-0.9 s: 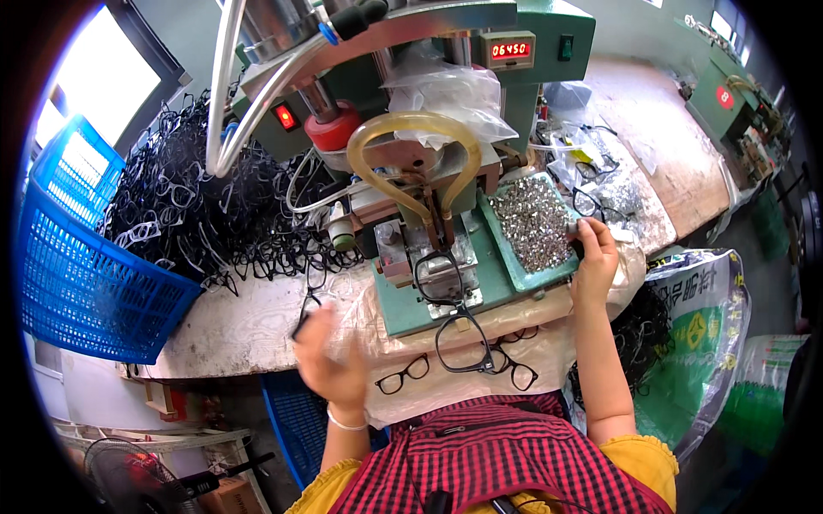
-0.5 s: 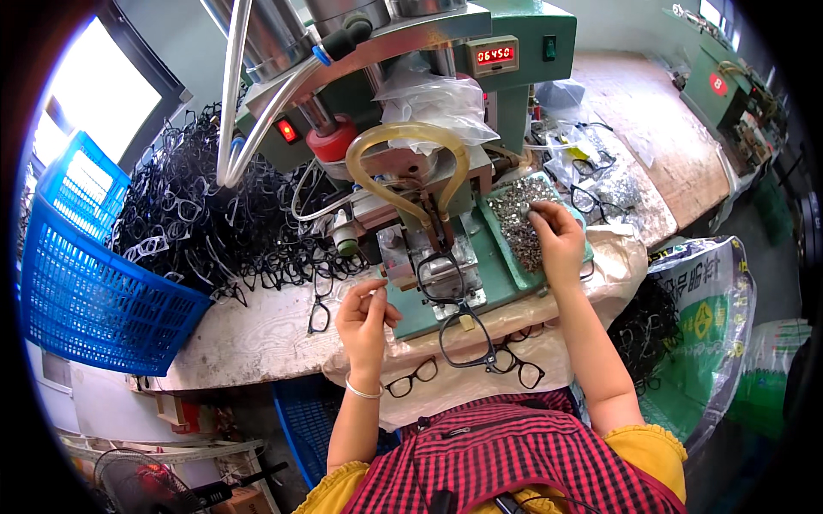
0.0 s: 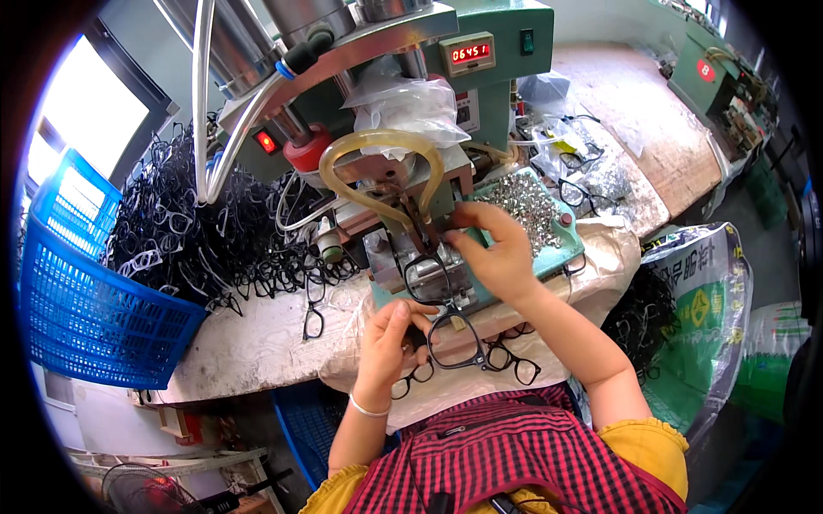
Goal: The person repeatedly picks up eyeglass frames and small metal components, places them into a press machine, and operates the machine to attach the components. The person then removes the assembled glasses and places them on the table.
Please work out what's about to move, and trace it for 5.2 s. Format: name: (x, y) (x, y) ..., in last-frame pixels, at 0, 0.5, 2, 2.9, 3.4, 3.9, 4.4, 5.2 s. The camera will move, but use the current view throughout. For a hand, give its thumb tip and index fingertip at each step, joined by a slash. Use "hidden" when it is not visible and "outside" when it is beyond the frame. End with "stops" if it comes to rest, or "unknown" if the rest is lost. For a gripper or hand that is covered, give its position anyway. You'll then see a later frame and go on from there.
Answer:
black eyeglass frame: (445, 311) (441, 325) (438, 384) hidden hidden hidden hidden hidden
black and grey eyeglass frame: (314, 305) (314, 305) (314, 305) (452, 311) (439, 310) (439, 310) (439, 310) hidden
clear eyeglass frame: hidden hidden hidden hidden hidden hidden (300, 286) (440, 317)
left hand: (398, 300)/(430, 311) (429, 312)/(439, 315) (404, 359)/(396, 340) (454, 330)/(455, 326) (411, 416)/(426, 420) (299, 379)/(316, 380) (300, 291)/(300, 295) (436, 336)/(440, 318)
right hand: (457, 236)/(455, 215) (430, 247)/(439, 204) (474, 351)/(477, 335) (532, 207)/(533, 203) (535, 221)/(536, 214) (514, 218)/(514, 212) (496, 250)/(492, 233) (501, 230)/(501, 216)

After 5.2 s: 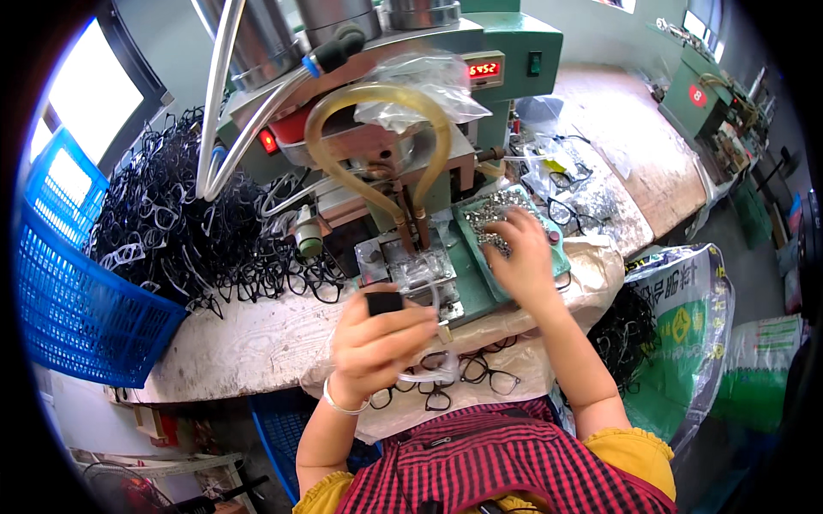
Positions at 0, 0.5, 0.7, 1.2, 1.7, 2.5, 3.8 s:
dark eyeglass frame: hidden hidden hidden (316, 288) (284, 315) (434, 318) (466, 372)
left hand: (426, 346)/(432, 329) (421, 333)/(422, 321) (357, 278)/(301, 256) (303, 289)/(310, 281) (274, 305)/(280, 308) (443, 296)/(455, 315) (482, 348)/(497, 373)
right hand: (491, 244)/(492, 230) (501, 231)/(500, 221) (509, 232)/(510, 226) (489, 227)/(489, 219) (443, 253)/(449, 228) (507, 246)/(510, 234) (471, 313)/(447, 296)

